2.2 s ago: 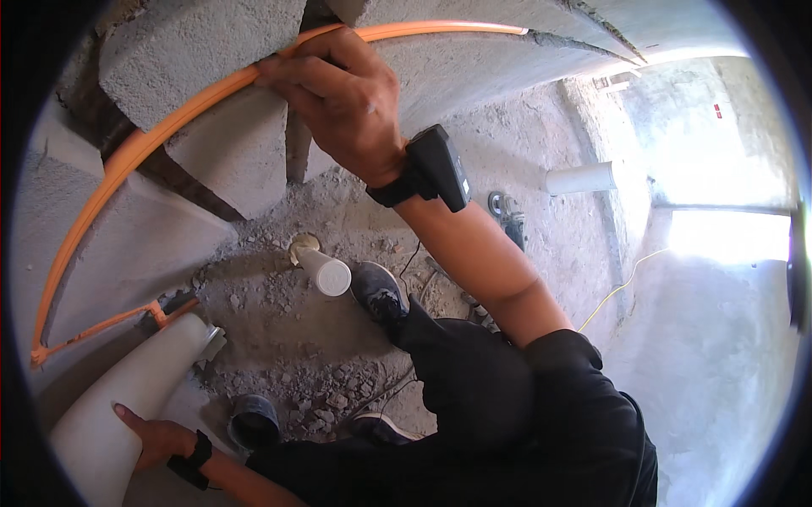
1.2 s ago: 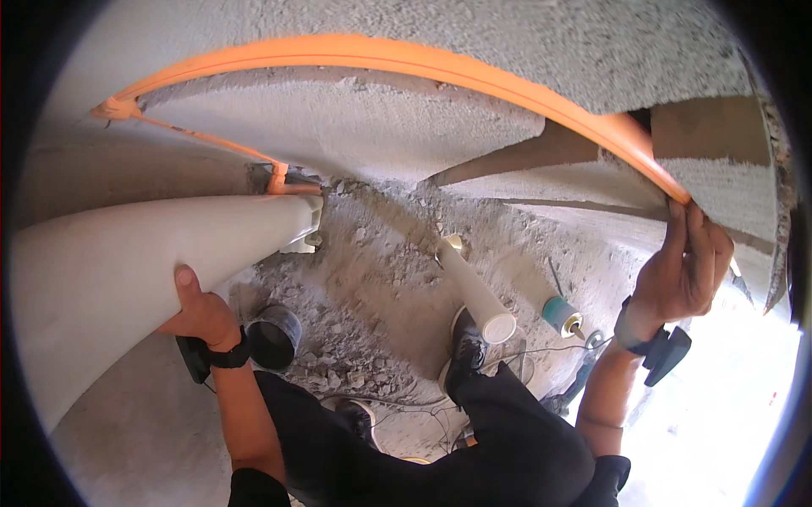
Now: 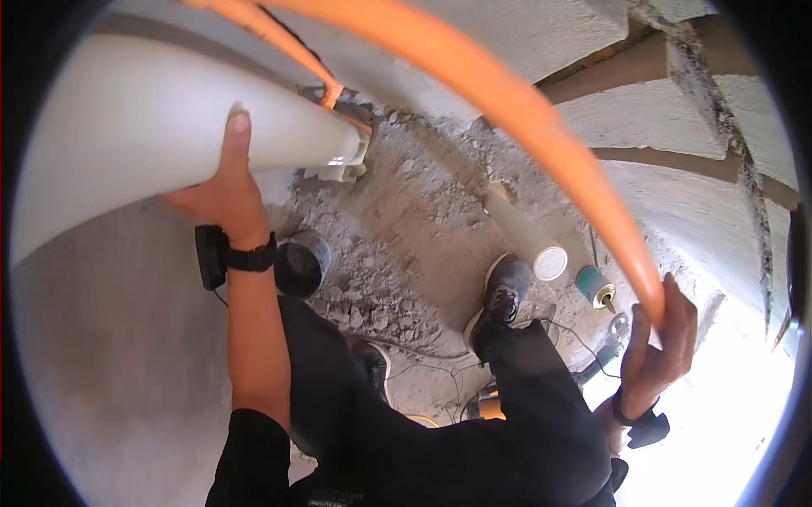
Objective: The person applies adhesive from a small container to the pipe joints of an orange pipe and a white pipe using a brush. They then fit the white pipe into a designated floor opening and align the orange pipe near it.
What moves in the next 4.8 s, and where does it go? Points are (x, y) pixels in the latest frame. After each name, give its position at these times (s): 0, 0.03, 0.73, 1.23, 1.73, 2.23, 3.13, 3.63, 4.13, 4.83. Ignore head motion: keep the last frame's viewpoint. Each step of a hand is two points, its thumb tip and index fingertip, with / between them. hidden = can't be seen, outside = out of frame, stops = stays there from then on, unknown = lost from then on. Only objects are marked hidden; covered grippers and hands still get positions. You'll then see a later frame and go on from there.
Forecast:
orange pipe assembly: (488, 82) (503, 88) (538, 85) (371, 73) (371, 73) (371, 73) outside outside outside (614, 15)
large white pipe: (165, 120) (172, 116) (206, 140) (212, 152) (187, 191) (119, 125) (160, 141) (159, 155) (141, 144) (160, 137)
left hand: (234, 113)/(179, 112) (236, 109)/(180, 110) (255, 120)/(209, 109) (243, 130)/(163, 94) (169, 158)/(103, 105) (217, 123)/(163, 108) (158, 183)/(136, 151) (153, 214)/(141, 172) (172, 185)/(170, 163) (261, 165)/(241, 141)
right hand: (632, 303)/(663, 276) (638, 301)/(669, 277) (629, 324)/(656, 320) (639, 441)/(690, 390) unknown

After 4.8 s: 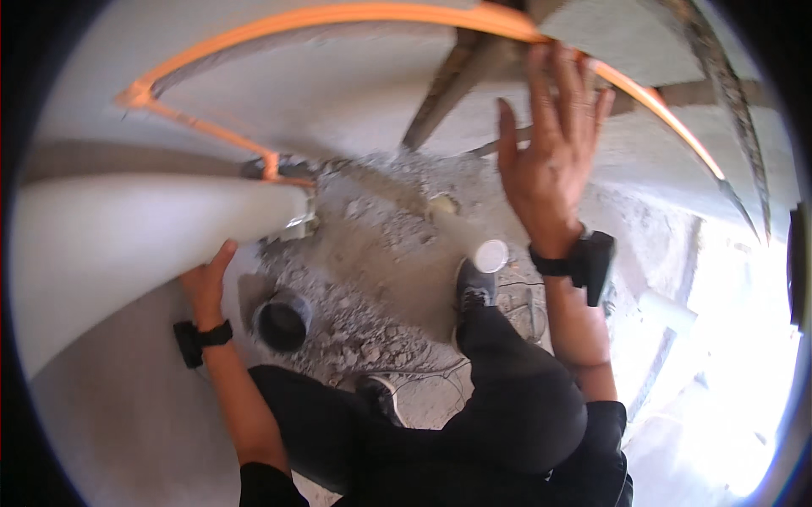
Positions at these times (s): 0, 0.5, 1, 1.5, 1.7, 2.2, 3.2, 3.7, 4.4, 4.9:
orange pipe assembly: (463, 18) (446, 14) (469, 54) (404, 131) (404, 131) (382, 221) (380, 221) (365, 215) (390, 146) (442, 32)
large white pipe: (140, 234) (180, 214) (127, 229) (86, 244) (96, 232) (112, 220) (134, 218) (110, 226) (70, 247) (70, 247)
left hand: (228, 241)/(207, 224) (215, 230)/(195, 218) (227, 232)/(204, 216) (239, 234)/(220, 218) (240, 230)/(219, 216) (238, 224)/(216, 209) (233, 220)/(208, 206) (234, 222)/(210, 208) (239, 238)/(199, 259) (280, 156)/(211, 127)
right hand: (507, 105)/(529, 49) (504, 111)/(518, 55) (469, 147)/(503, 90) (480, 268)/(491, 251) (509, 283)/(528, 229) (568, 368)/(575, 318) (565, 340)/(562, 320) (544, 346)/(542, 295) (600, 286)/(560, 266) (628, 120)/(596, 110)

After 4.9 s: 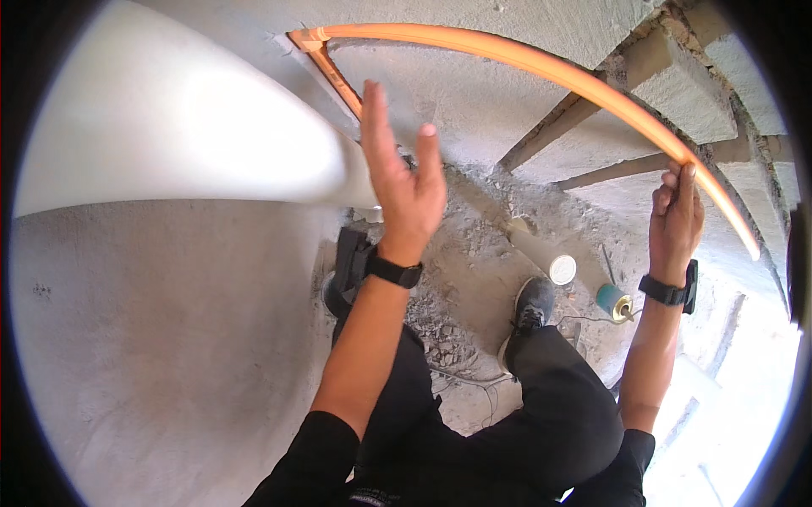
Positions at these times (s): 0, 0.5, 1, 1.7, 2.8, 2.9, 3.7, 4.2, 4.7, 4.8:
orange pipe assembly: (558, 72) (568, 62) (582, 77) (502, 198) (509, 191) stops
large white pipe: (184, 127) (184, 127) (184, 127) (256, 131) (254, 209) (258, 200) (199, 163) (277, 154) (213, 155) (213, 142)
left hand: (435, 130)/(378, 87) (570, 158)/(549, 97) (474, 188)/(451, 183) (371, 172)/(320, 158) (349, 155)/(270, 115) (341, 153)/(268, 114) (297, 165)/(272, 145) (266, 175)/(247, 164) (271, 172)/(246, 158) (276, 168)/(249, 154)
right hand: (689, 173)/(666, 162) (694, 148)/(676, 141) (688, 165)/(665, 162) (599, 372)/(613, 298) (173, 122)/outside (167, 133)/outside (147, 185)/(203, 19) (171, 260)/(208, 91) (201, 217)/(249, 81) (207, 226)/(255, 69)

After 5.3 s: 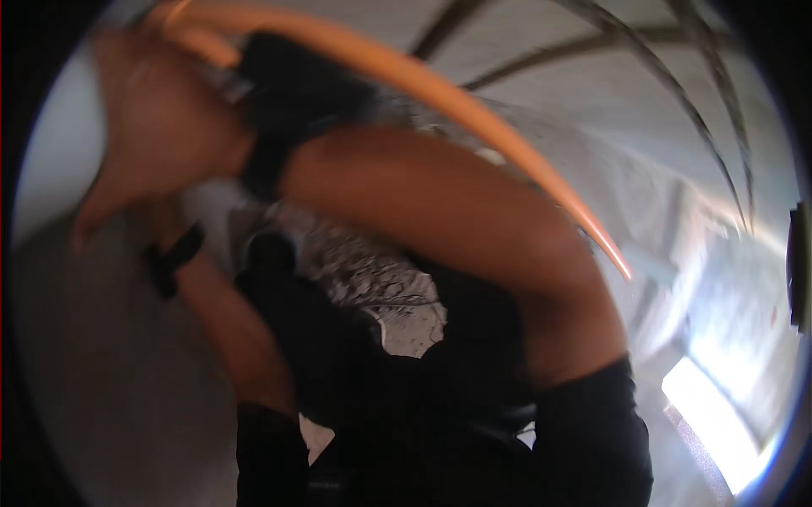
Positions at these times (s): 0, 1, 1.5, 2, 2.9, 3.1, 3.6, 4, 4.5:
large white pipe: (63, 139) (114, 190) (101, 205) (97, 208) (50, 289) (53, 335) (119, 185) (141, 129) (188, 127)
left hand: (155, 142)/(120, 143) (159, 145)/(125, 145) (168, 145)/(119, 131) (138, 138)/(98, 144) (193, 187)/(116, 138) (219, 188)/(140, 134) (237, 197)/(170, 142) (221, 199)/(124, 190) (217, 129)/(125, 147)

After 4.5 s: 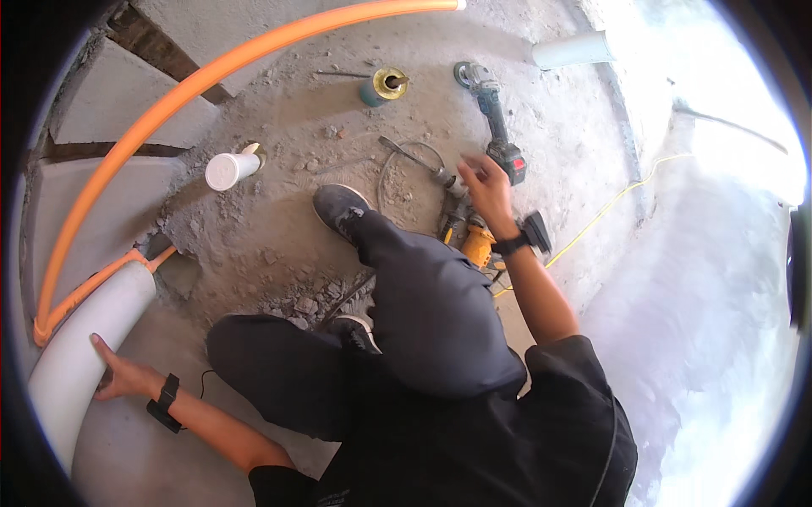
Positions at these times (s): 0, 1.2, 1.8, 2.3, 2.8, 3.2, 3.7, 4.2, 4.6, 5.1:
large white pipe: (82, 355) (84, 362) (84, 362) (84, 362) (84, 362) (84, 362) (84, 362) (84, 362) (75, 394) (72, 390)
teal adhesive can with gold top: (383, 86) (285, 220) (341, 224) (262, 271) (256, 233) (255, 228) (253, 228) (210, 260) stops
small wooden-handled brush: (398, 81) (250, 211) (283, 205) (245, 273) (247, 233) (244, 230) (238, 240) (212, 241) (94, 322) (129, 301)
left hand: (96, 334)/(84, 374) (245, 321)/(194, 288) outside (239, 446)/(214, 446) (151, 339)/(140, 365) (279, 241)/(234, 229) (268, 232)/(232, 223) (203, 328)/(174, 335) (78, 406)/(64, 410) (74, 397)/(54, 406)
right hand: (458, 167)/(463, 162) (289, 238)/(238, 202) (349, 246)/(262, 189) (278, 270)/(231, 260) (272, 238)/(237, 223) (254, 232)/(250, 221) (263, 228)/(248, 233) (243, 212)/(234, 208) (102, 284)/(98, 267) (166, 284)/(159, 276)

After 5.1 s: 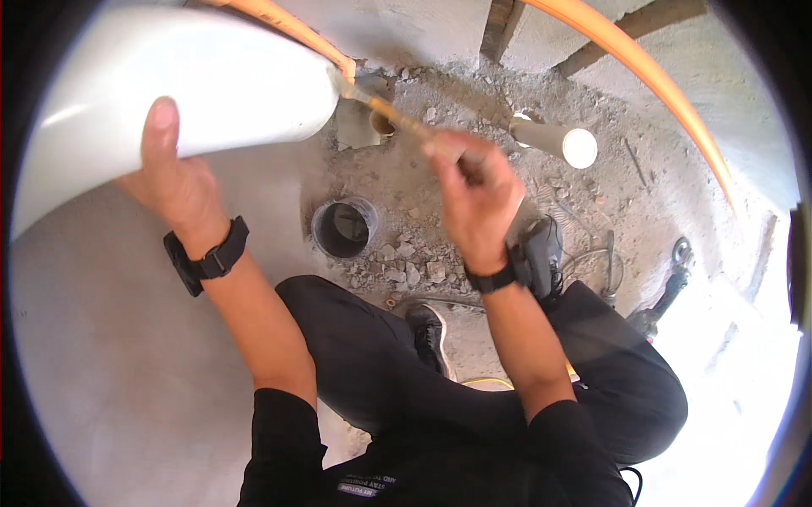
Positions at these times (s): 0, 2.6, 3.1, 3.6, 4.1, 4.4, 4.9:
large white pipe: (171, 89) (226, 111) (214, 104) (193, 108) (167, 89) (149, 98) (162, 93)
small wooden-handled brush: (391, 114) (500, 172) (502, 176) (512, 170) (372, 109) (366, 52) (328, 181)
left hand: (171, 97)/(120, 74) (181, 57)/(134, 45) (177, 88)/(131, 50) (152, 98)/(105, 71) (158, 103)/(114, 82) (122, 128)/(117, 95) (114, 132)/(118, 91)
right hand: (435, 152)/(443, 139) (516, 181)/(508, 178) (514, 178)/(509, 177) (533, 178)/(539, 166) (423, 116)/(424, 99) (414, 78)/(415, 61) (365, 220)/(363, 202)

